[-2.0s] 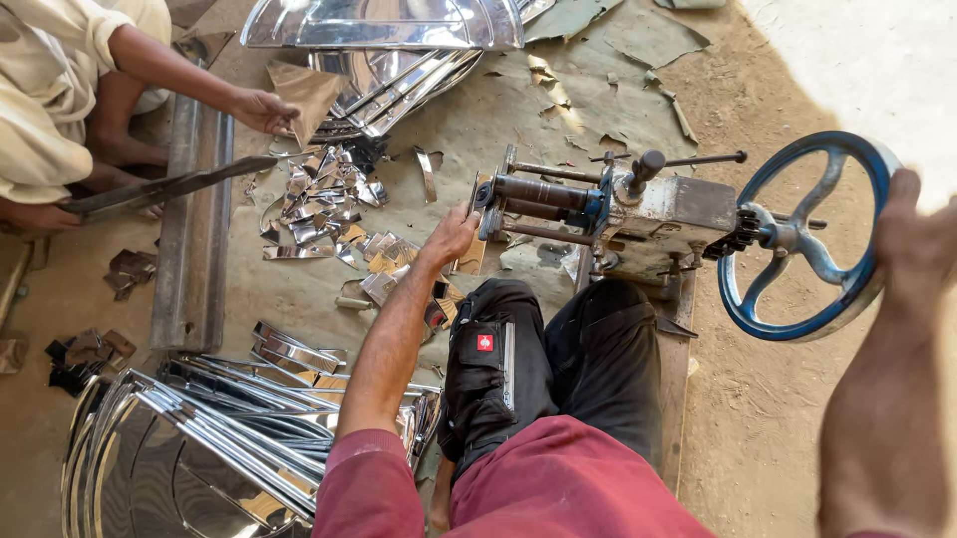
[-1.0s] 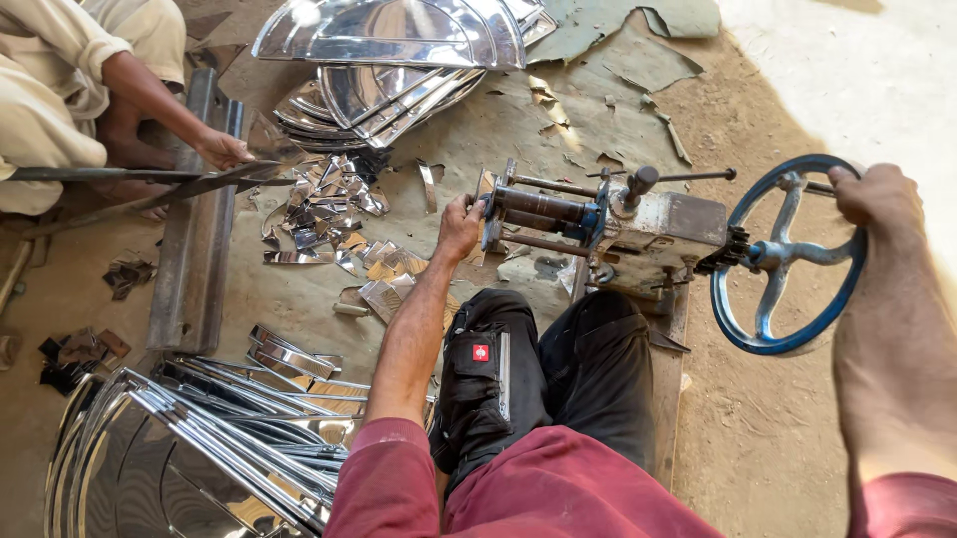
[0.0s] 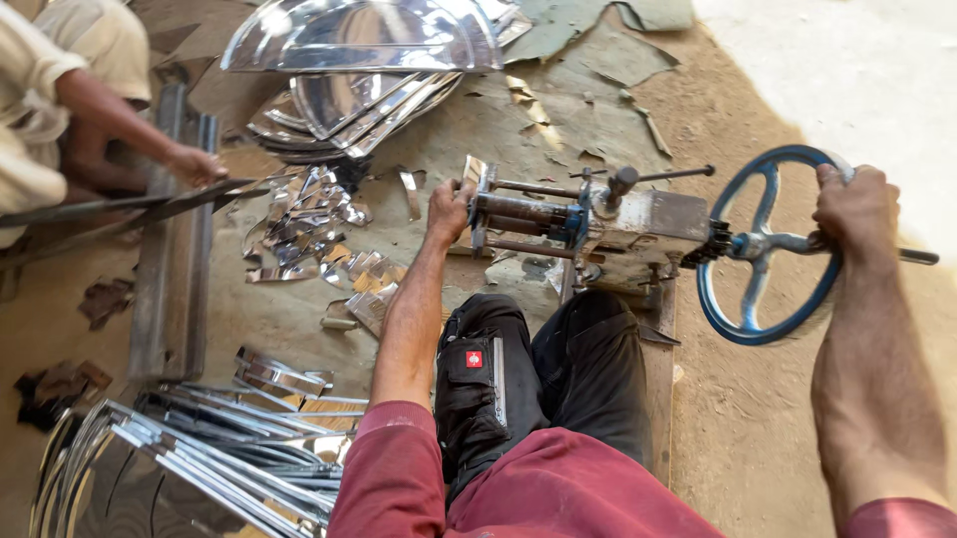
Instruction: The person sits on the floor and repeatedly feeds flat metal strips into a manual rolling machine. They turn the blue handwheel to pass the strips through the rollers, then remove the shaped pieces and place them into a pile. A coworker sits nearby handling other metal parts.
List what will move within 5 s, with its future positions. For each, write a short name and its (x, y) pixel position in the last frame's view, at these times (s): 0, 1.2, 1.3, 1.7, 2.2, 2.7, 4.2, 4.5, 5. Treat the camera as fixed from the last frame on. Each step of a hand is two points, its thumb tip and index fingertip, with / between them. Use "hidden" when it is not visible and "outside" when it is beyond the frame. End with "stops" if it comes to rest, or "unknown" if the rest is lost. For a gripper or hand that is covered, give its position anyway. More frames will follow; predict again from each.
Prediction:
shiny metal strip: (474, 184) (441, 148) (437, 168) (446, 265) (461, 251) (466, 212) (460, 273) (465, 255) (467, 224)
left hand: (469, 183)/(470, 187) (440, 139)/(437, 137) (433, 157)/(427, 140) (442, 254)/(433, 224) (458, 240)/(452, 215) (467, 203)/(463, 201) (455, 271)/(446, 240) (459, 251)/(453, 224) (466, 221)/(461, 199)
right hand: (821, 190)/(829, 216) (742, 287)/(795, 282) (710, 242)/(748, 219) (678, 203)/(693, 203) (817, 184)/(841, 200) (815, 280)/(848, 292) (777, 171)/(807, 179) (801, 171)/(842, 181) (791, 312)/(808, 307)

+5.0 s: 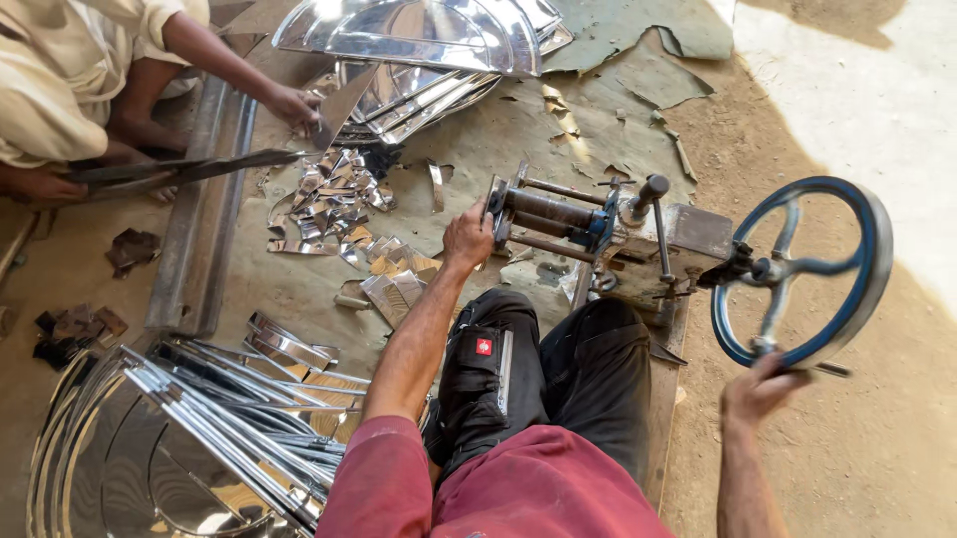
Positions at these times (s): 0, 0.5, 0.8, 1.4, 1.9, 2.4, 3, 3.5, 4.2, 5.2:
shiny metal strip: (490, 217) (498, 193) (505, 169) (426, 190) (486, 240) (487, 234) (492, 214) (503, 185) (482, 135) (189, 468)
left hand: (491, 214)/(487, 192) (495, 196)/(489, 201) (504, 168)/(499, 176) (431, 183)/(424, 172) (487, 244)/(485, 215) (487, 235)/(488, 210) (493, 206)/(493, 207) (496, 178)/(495, 183) (469, 131)/(476, 143) (170, 470)/(180, 472)
right hand: (803, 339)/(820, 337) (852, 239)/(856, 258) (765, 351)/(778, 351) (601, 264)/(633, 218) (855, 205)/(885, 214) (872, 277)/(872, 285) (849, 248)/(861, 264) (827, 321)/(858, 328) (762, 351)/(816, 366) unknown

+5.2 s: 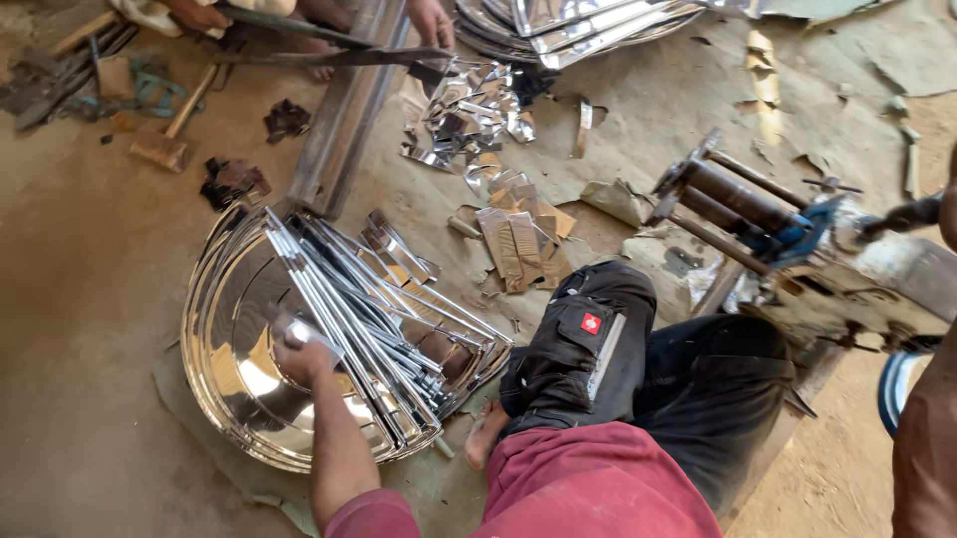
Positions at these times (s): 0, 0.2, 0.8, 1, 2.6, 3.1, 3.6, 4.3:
blue spoked handwheel: (915, 392) (915, 392) (915, 392) (915, 392) outside outside outside outside
adjusting screw with lever bar: (924, 194) (925, 191) (924, 164) (921, 165) (927, 209) stops
shiny metal strip: (302, 335) (275, 397) hidden hidden hidden hidden hidden hidden
shiny metal strip: hidden hidden (532, 240) (534, 243) (632, 216) (632, 211) (635, 181) (640, 199)
left hand: (287, 330)/(293, 333) (350, 262)/(349, 267) (542, 252)/(523, 257) (535, 248)/(533, 251) (654, 191)/(660, 176) (662, 199)/(650, 205) (638, 196)/(643, 164) (644, 186)/(647, 152)

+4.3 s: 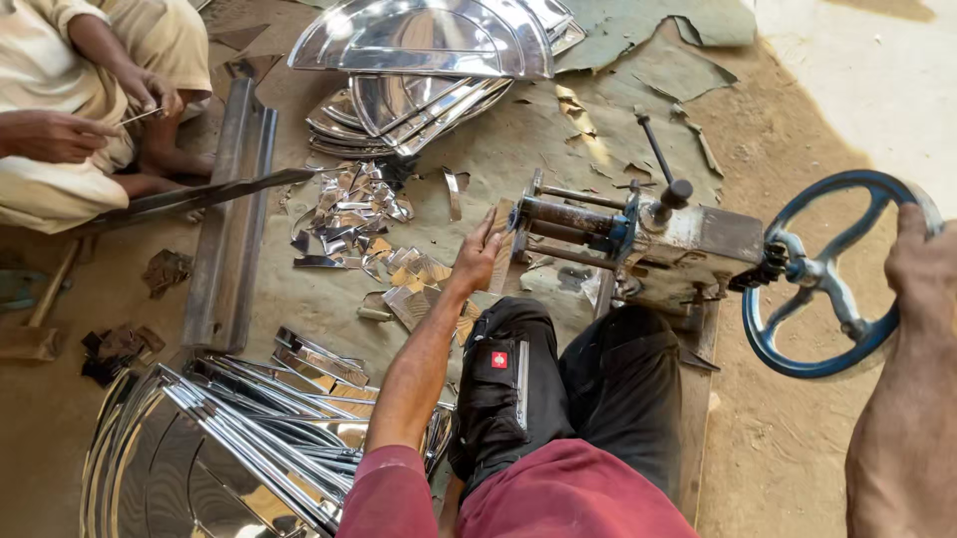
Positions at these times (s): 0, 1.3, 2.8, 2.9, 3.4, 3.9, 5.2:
shiny metal strip: (501, 247) (521, 175) (496, 266) (500, 266) (507, 244) (508, 229) (521, 164)
left hand: (498, 235)/(492, 208) (519, 167)/(515, 163) (487, 263)/(479, 236) (494, 261)/(486, 233) (502, 240)/(494, 215) (510, 216)/(510, 214) (514, 153)/(516, 166)
right hand: (898, 224)/(905, 253) (756, 357)/(778, 367) (779, 164)/(781, 173) (843, 171)/(874, 158) (926, 280)/(932, 284) (934, 223)/outside (808, 354)/(821, 362)

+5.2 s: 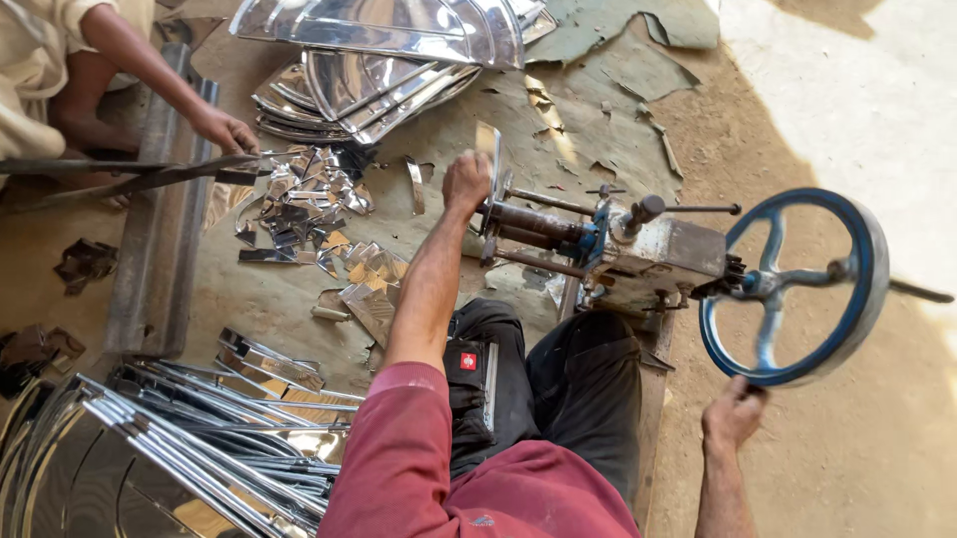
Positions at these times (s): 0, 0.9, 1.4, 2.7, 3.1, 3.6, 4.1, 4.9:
shiny metal strip: (486, 161) (464, 275) (471, 250) (489, 184) (490, 166) (421, 201) (468, 270) (477, 224)
left hand: (480, 150)/(481, 163) (457, 274)/(449, 239) (467, 249)/(462, 214) (485, 178)/(481, 180) (489, 162)/(483, 165) (422, 199)/(399, 170) (461, 275)/(456, 235) (474, 231)/(467, 208)
right hand: (752, 358)/(763, 364) (751, 245)/(749, 241) (858, 289)/(853, 301) (881, 247)/(934, 248) (854, 325)/(848, 332) (669, 290)/(699, 271) (708, 206)/(732, 186) (783, 357)/(787, 365)

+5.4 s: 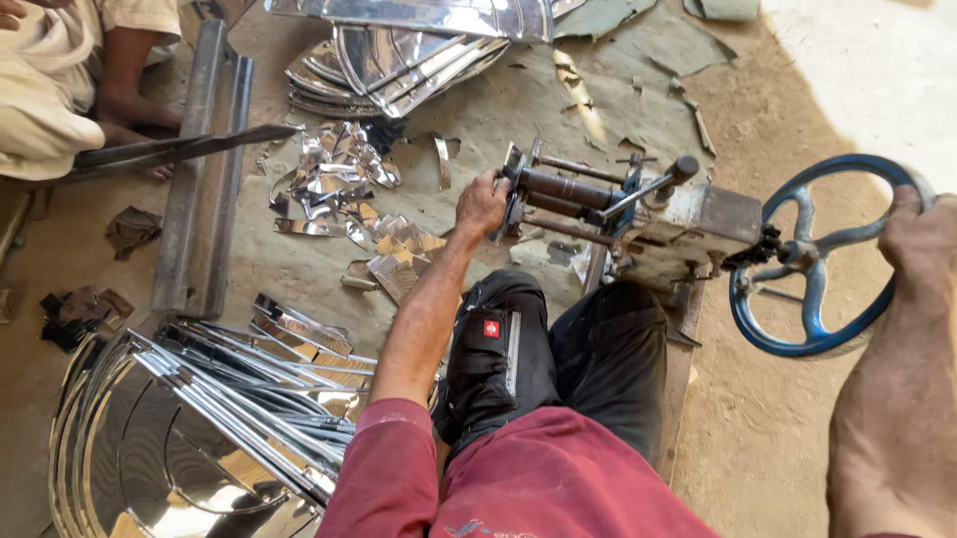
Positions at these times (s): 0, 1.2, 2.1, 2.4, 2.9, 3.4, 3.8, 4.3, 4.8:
shiny metal strip: (507, 179) (518, 143) (469, 319) (483, 340) (467, 312) (493, 231) (495, 231) (495, 220) (500, 201)
left hand: (506, 181)/(501, 175) (518, 136)/(516, 131) (469, 314)/(415, 267) (479, 343)/(448, 283) (457, 307)/(450, 301) (488, 228)/(485, 198) (490, 221)/(487, 195) (495, 207)/(492, 186) (498, 190)/(499, 182)
right hand: (894, 203)/(906, 229) (877, 300)/(872, 305) (625, 227)/(627, 212) (704, 168)/(695, 186) (804, 141)/(833, 146) (896, 190)/(900, 226) (900, 245)/(888, 271) (890, 260)/outside (880, 318)/(876, 314)

